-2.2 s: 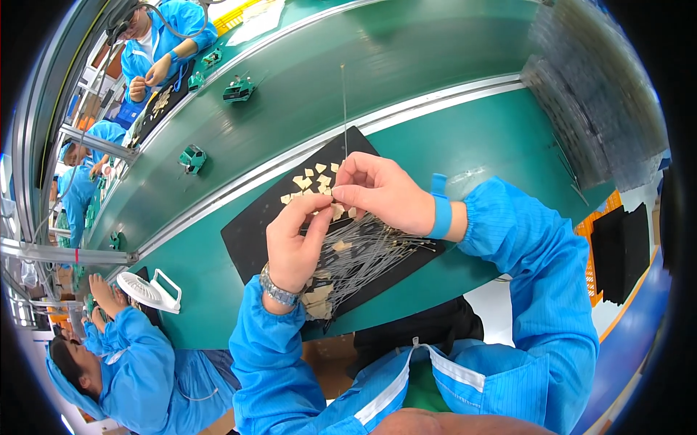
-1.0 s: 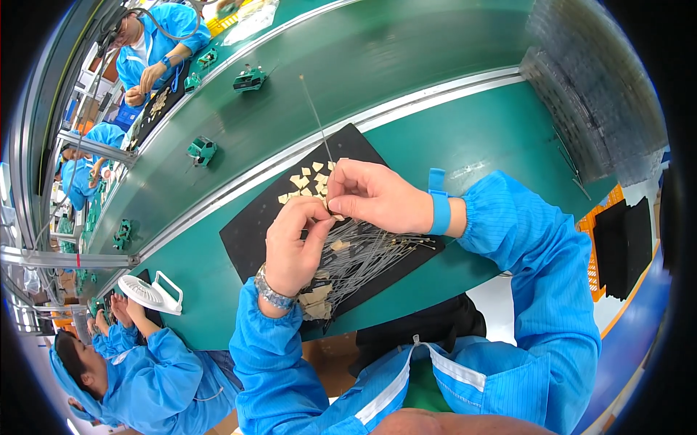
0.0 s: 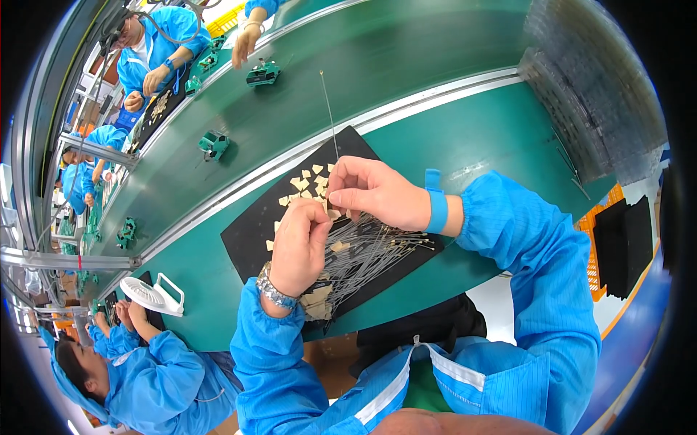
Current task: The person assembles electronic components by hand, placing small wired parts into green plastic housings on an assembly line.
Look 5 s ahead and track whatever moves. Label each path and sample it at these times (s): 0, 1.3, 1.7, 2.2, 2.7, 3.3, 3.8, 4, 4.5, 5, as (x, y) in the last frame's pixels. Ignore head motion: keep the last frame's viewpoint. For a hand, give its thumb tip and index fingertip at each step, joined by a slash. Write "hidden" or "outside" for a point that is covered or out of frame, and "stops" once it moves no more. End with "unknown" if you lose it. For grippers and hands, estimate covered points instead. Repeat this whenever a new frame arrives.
green plastic housing: (213, 145) (213, 145) (213, 145) (213, 145) (213, 145) (213, 145) (294, 106) (335, 150) (349, 173) (358, 171)
thin gray wire with antenna tab: (333, 135) (342, 131) (332, 134) (345, 124) (347, 132) (375, 111) (371, 89) (352, 95) (341, 108) (342, 109)
left hand: (325, 220)/(323, 216) (319, 218)/(317, 212) (323, 216)/(320, 210) (320, 222)/(319, 217) (336, 208)/(326, 205) (288, 160)/(261, 137) (287, 137)/(270, 109) (314, 195)/(305, 148) (329, 192)/(325, 153) (328, 190)/(324, 153)
right hand: (330, 198)/(333, 197) (332, 184)/(334, 186) (330, 200)/(332, 197) (333, 181)/(336, 181) (332, 188)/(335, 185) (339, 159)/(339, 158) (349, 139)/(351, 140) (338, 158)/(342, 155) (338, 168)/(339, 165) (335, 167)/(334, 164)

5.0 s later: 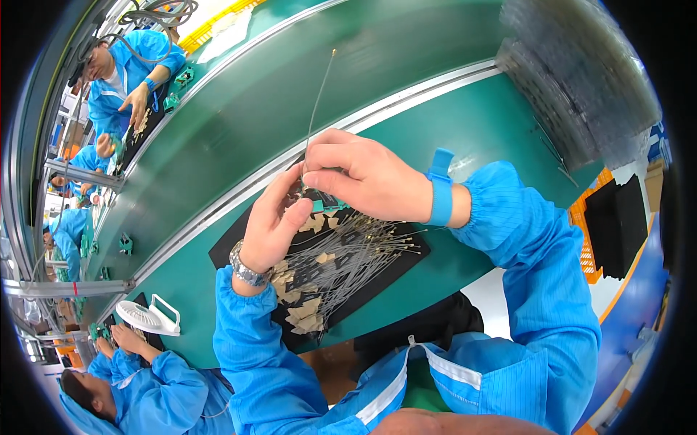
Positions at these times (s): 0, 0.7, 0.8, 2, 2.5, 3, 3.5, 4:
green plastic housing: (322, 196) (333, 193) (335, 191) (316, 119) (314, 91) (329, 82) stops
thin gray wire with antenna tab: (311, 122) (313, 119) (312, 118) (308, 102) (307, 72) (319, 63) stops
left hand: (308, 203)/(302, 165) (303, 205)/(297, 166) (302, 204)/(297, 166) (268, 198)/(254, 176) (290, 247)/(291, 245) (280, 248)/(278, 247) (277, 248)/(280, 237) (294, 249)/(297, 245)
right hand: (311, 181)/(311, 176) (310, 180)/(310, 173) (310, 179)/(310, 173) (327, 123)/(321, 91) (321, 99)/(325, 65) (340, 126)/(331, 96) (334, 142)/(327, 128) (336, 176)/(319, 171)

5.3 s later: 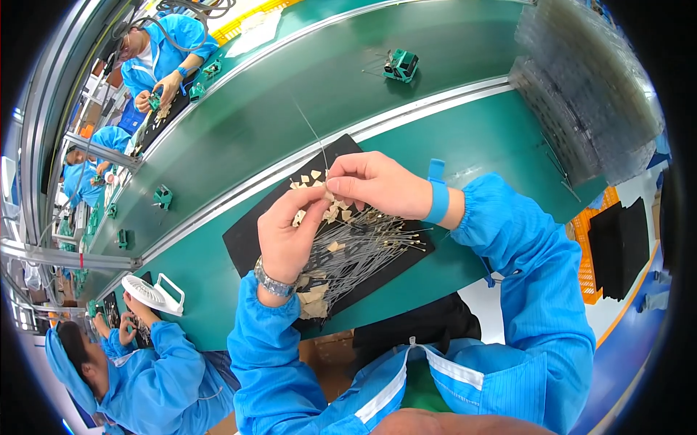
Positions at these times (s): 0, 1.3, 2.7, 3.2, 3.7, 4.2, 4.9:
green plastic housing: (162, 197) (162, 197) (162, 197) (162, 197) (180, 165) (321, 184) (349, 174)
thin gray wire with antenna tab: (321, 147) (315, 149) (336, 141) (329, 120) (335, 119) (332, 112) (332, 117)
left hand: (324, 204)/(321, 193) (329, 209)/(323, 200) (327, 218)/(314, 195) (216, 189)/(190, 176) (199, 179)/(178, 167) (321, 212)/(311, 166) (325, 205)/(318, 167)
right hand: (329, 184)/(328, 192) (329, 191)/(328, 191) (330, 178)/(324, 183) (343, 174)/(343, 172) (344, 174)/(344, 171) (333, 174)/(332, 176) (333, 179)/(331, 174)

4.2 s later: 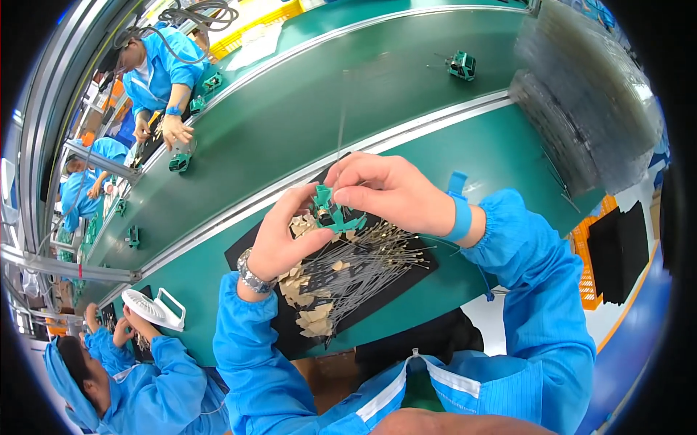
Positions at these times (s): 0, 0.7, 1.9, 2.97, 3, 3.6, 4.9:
green plastic housing: (335, 211) (370, 198) (383, 197) (352, 173) (351, 159) (356, 105) (400, 88)
thin gray wire with antenna tab: (341, 133) (374, 135) (364, 141) (341, 139) (343, 127) (341, 89) (369, 74)
left hand: (327, 232)/(317, 185) (331, 225)/(324, 186) (330, 227)/(322, 186) (313, 206)/(292, 170) (306, 207)/(287, 174) (358, 249)/(363, 242) (326, 241)/(325, 231)
right hand: (342, 196)/(340, 197) (341, 200)/(339, 195) (338, 203)/(338, 198) (354, 183)/(340, 150) (354, 169)/(344, 135) (355, 120)/(359, 84) (333, 231)/(332, 231)

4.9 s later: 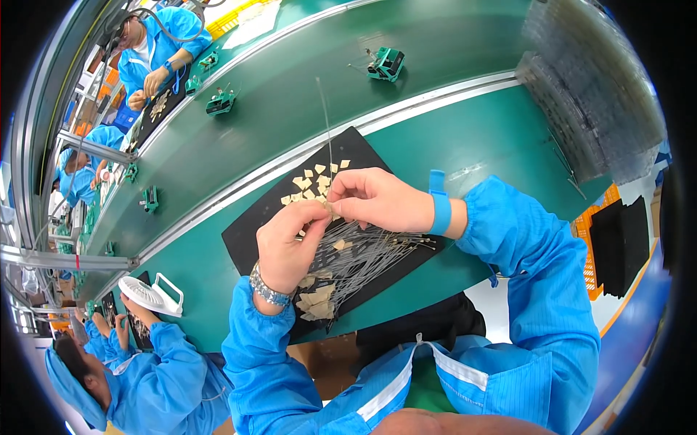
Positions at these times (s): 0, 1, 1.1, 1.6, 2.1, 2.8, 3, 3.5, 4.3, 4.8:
green plastic housing: (149, 199) (149, 199) (149, 199) (149, 199) (149, 199) (149, 199) (149, 199) (167, 181) (237, 156) (318, 177)
thin gray wire with antenna tab: (329, 139) (345, 126) (344, 127) (327, 203) (327, 216) (340, 130) (348, 120) (334, 107) (334, 123) (327, 140)
left hand: (325, 219)/(324, 208) (317, 225)/(313, 221) (313, 226)/(304, 220) (319, 215)/(315, 210) (326, 225)/(325, 218) (321, 227)/(309, 211) (284, 206)/(273, 194) (189, 178)/(156, 184) (270, 190)/(245, 157) (325, 225)/(304, 150)
right hand: (333, 208)/(332, 208) (334, 189)/(333, 191) (334, 189)/(333, 191) (337, 200)/(337, 192) (338, 216)/(334, 208) (332, 177)/(331, 190) (341, 172)/(342, 178) (347, 163)/(348, 160) (340, 172)/(328, 180) (337, 174)/(336, 193)

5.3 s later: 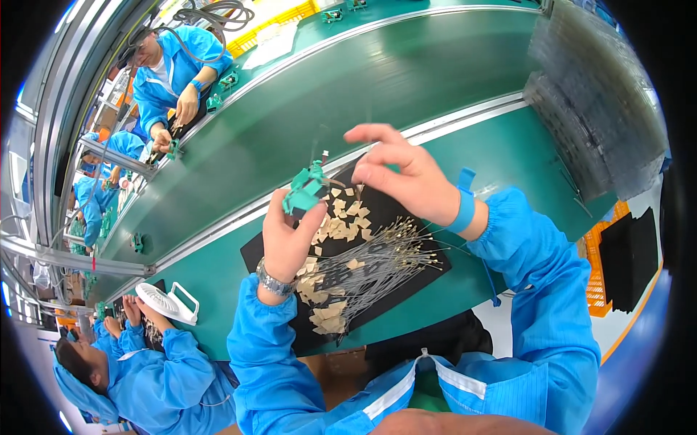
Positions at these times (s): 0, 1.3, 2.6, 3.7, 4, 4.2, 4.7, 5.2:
green plastic housing: (305, 188) (377, 237) (373, 207) (401, 207) (391, 206) (378, 200) (365, 190) (348, 194)
thin gray wire with antenna tab: (367, 141) (353, 153) (342, 146) (331, 156) (315, 184) (305, 174) (303, 161) (317, 159)
left hand: (322, 209)/(310, 191) (343, 245)/(342, 207) (347, 219)/(351, 199) (352, 222)/(342, 197) (342, 223)/(325, 192) (336, 221)/(320, 190) (335, 217)/(328, 188) (324, 204)/(324, 182)
right hand: (361, 176)/(356, 180) (355, 185)/(352, 196) (351, 201)/(351, 202) (347, 210)/(346, 206) (351, 203)/(339, 193) (361, 216)/(337, 183) (360, 209)/(343, 174) (363, 204)/(343, 170)

